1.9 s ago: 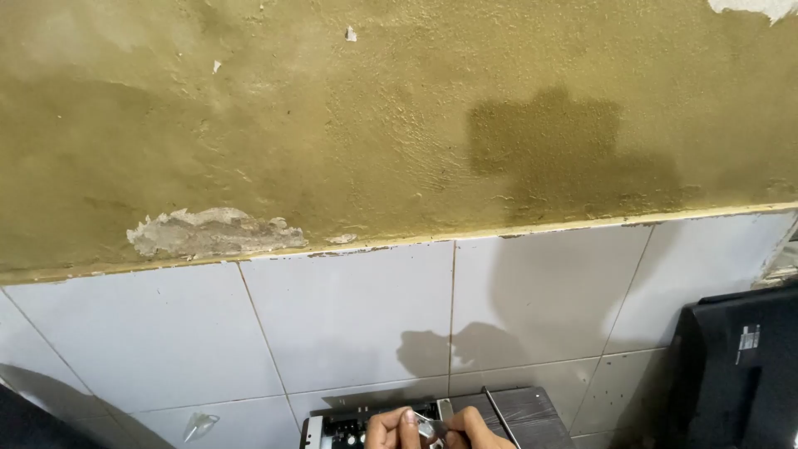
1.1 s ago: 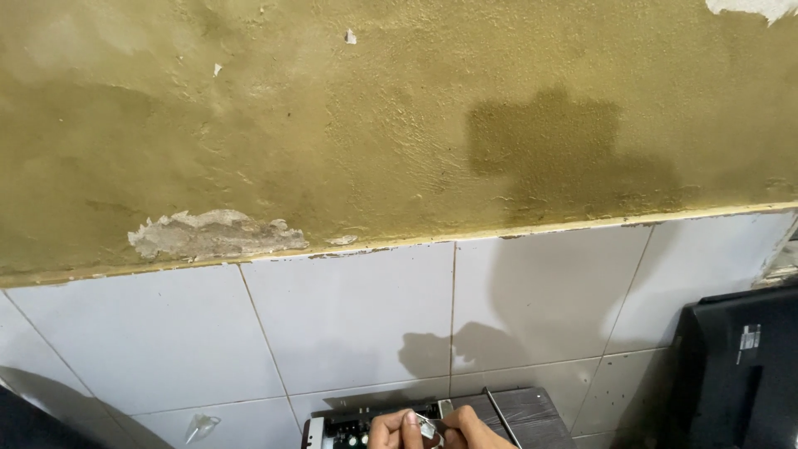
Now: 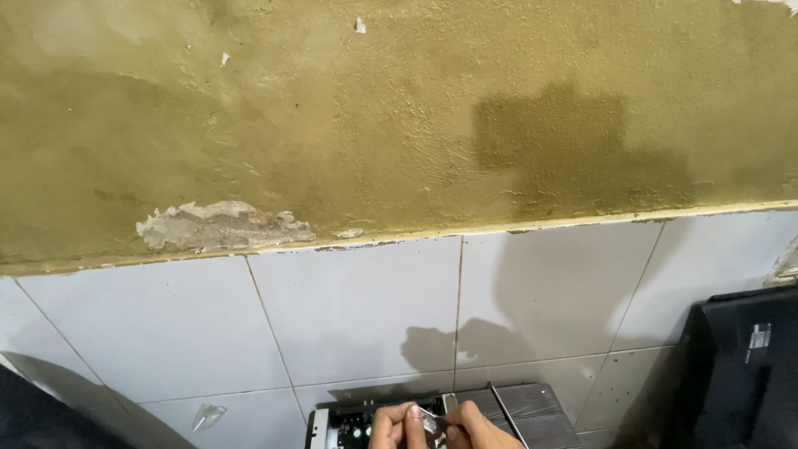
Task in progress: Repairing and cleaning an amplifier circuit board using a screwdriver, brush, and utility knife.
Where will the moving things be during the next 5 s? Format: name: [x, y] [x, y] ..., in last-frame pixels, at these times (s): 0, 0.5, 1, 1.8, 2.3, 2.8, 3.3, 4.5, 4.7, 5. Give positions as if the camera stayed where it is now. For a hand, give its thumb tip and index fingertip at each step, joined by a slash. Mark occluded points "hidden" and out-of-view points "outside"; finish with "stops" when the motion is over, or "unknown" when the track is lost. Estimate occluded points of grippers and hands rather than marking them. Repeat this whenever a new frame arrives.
small red-handled screwdriver: [439, 418] [440, 420] [439, 419] [436, 419] [440, 420] [455, 438] [450, 444] [440, 436] [438, 435] [456, 441]
small metal clamp: [428, 422] [429, 424] [428, 424] [425, 423] [426, 422] [424, 421] [420, 419] stops
right hand: [452, 425]/[453, 433] [451, 427]/[454, 428] [452, 427]/[452, 428] [450, 428]/[448, 429] [448, 424]/[446, 429] [439, 427]/[443, 425] [437, 442]/[435, 430] [441, 437]/[416, 414] [444, 436]/[428, 405] [443, 437]/[432, 413]

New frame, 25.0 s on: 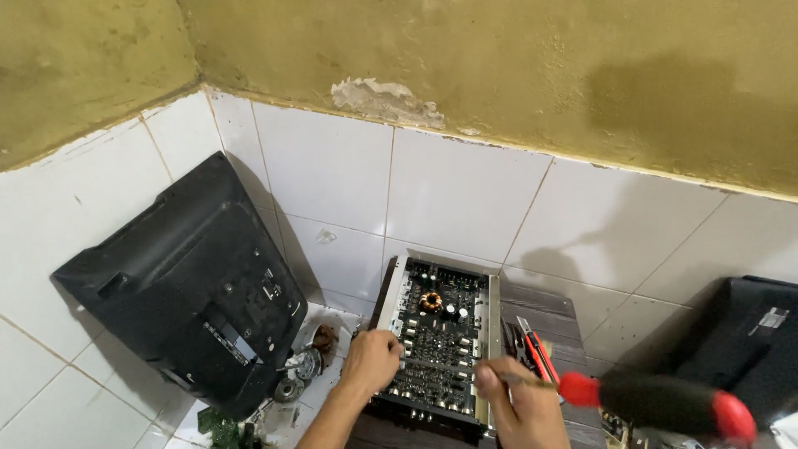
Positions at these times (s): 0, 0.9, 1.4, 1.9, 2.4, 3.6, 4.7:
large red and black screwdriver: [576, 389] [489, 277] [475, 282] [486, 294] [502, 303] [458, 287] [410, 273]
right hand: [484, 374]/[474, 379] [446, 299]/[446, 325] [436, 302]/[440, 328] [442, 311]/[445, 338] [452, 316]/[448, 334] [422, 315]/[428, 335] [397, 303]/[403, 316]

